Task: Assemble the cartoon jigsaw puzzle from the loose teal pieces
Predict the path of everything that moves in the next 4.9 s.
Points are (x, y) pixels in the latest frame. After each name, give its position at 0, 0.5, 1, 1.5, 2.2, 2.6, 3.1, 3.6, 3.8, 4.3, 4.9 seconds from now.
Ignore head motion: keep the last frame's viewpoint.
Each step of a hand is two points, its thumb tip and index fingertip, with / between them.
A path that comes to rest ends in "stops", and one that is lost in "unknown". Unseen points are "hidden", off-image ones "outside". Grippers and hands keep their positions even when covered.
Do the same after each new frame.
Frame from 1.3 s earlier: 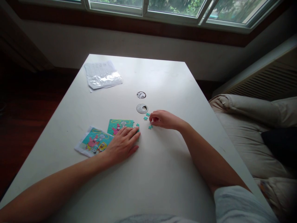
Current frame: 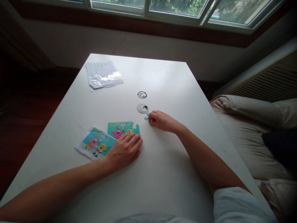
small teal puzzle piece: (148, 114) (148, 114) (150, 115) (143, 119) (138, 123) (136, 123) (137, 124) (137, 124) hidden hidden hidden
left hand: (138, 150)/(143, 142) (138, 150)/(143, 142) (138, 150)/(143, 142) (138, 149)/(143, 142) (139, 150)/(144, 142) (139, 150)/(144, 142) (140, 150)/(144, 142) (139, 150)/(144, 142) (138, 148)/(144, 140) (138, 144)/(140, 130) (139, 147)/(140, 130)
right hand: (152, 124)/(150, 122) (154, 116)/(152, 115) (152, 118)/(150, 116) (145, 120)/(141, 118) (140, 123)/(138, 123) (140, 123)/(137, 124) (139, 125)/(138, 126) (140, 123)/(137, 124) (147, 116)/(144, 117) (153, 116)/(150, 117) (153, 123)/(152, 122)

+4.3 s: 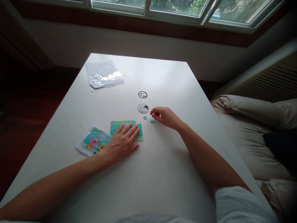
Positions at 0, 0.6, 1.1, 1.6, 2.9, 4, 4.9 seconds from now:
right hand: (154, 116)/(151, 116) (154, 123)/(152, 121) (153, 122)/(151, 122) (156, 121)/(154, 121) (155, 121)/(154, 119) (147, 119)/(145, 117) (146, 122)/(142, 122)

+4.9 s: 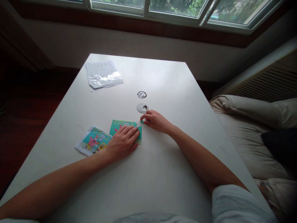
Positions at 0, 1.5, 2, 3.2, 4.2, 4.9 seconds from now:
small teal puzzle piece: (142, 121) (142, 119) (141, 118) (141, 120) (147, 118) hidden
right hand: (145, 122)/(142, 121) (143, 122)/(139, 118) (141, 120)/(143, 119) (141, 119)/(143, 117) (150, 120)/(147, 119) (148, 123)/(147, 124)

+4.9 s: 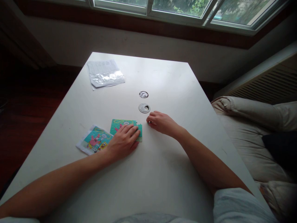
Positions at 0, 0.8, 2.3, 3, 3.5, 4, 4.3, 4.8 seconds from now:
small teal puzzle piece: (148, 123) (141, 122) (140, 123) hidden hidden hidden hidden hidden
small teal puzzle piece: hidden hidden hidden (149, 115) (150, 115) (150, 120) (143, 122) (142, 123)
right hand: (150, 123)/(149, 124) (143, 122)/(141, 121) (141, 123)/(140, 123) (153, 113)/(149, 114) (152, 116)/(149, 114) (151, 120)/(151, 120) (145, 122)/(143, 123) (144, 122)/(142, 123)

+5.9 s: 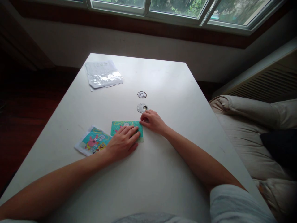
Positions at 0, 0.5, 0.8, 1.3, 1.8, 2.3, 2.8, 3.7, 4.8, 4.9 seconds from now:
teal cartoon jigsaw puzzle: (127, 131) (128, 130) (128, 131) (131, 135) (129, 135) (131, 135) (131, 135) (134, 130) (166, 114) (167, 114)
cartoon reference picture sheet: (95, 142) (95, 142) (95, 142) (95, 142) (95, 142) (95, 142) (95, 142) (95, 142) (88, 123) (92, 118)
left hand: (137, 143)/(142, 134) (137, 141)/(141, 132) (138, 141)/(143, 132) (127, 130)/(131, 125) (116, 128)/(116, 121) (125, 133)/(125, 121) (128, 134)/(127, 120) (130, 134)/(131, 119) (113, 123)/(113, 112) (114, 115)/(113, 106)
right hand: (141, 122)/(143, 122) (139, 121)/(142, 120) (141, 116)/(141, 117) (138, 131)/(139, 122) (142, 130)/(143, 124) (141, 130)/(141, 122) (132, 145)/(132, 126) (140, 136)/(140, 120) (174, 118)/(175, 110) (172, 116)/(174, 108)

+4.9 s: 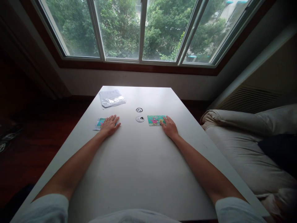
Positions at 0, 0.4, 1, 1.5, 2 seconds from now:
cartoon reference picture sheet: (104, 125) (106, 121) (107, 118) stops
left hand: (119, 123)/(119, 118) (119, 118)/(119, 119) (126, 125)/(126, 124) (130, 133)/(132, 127) (134, 136)/(134, 126)
right hand: (161, 122)/(163, 117) (155, 122)/(155, 117) (141, 134)/(139, 129) (142, 134)/(140, 128) (140, 135)/(140, 126)

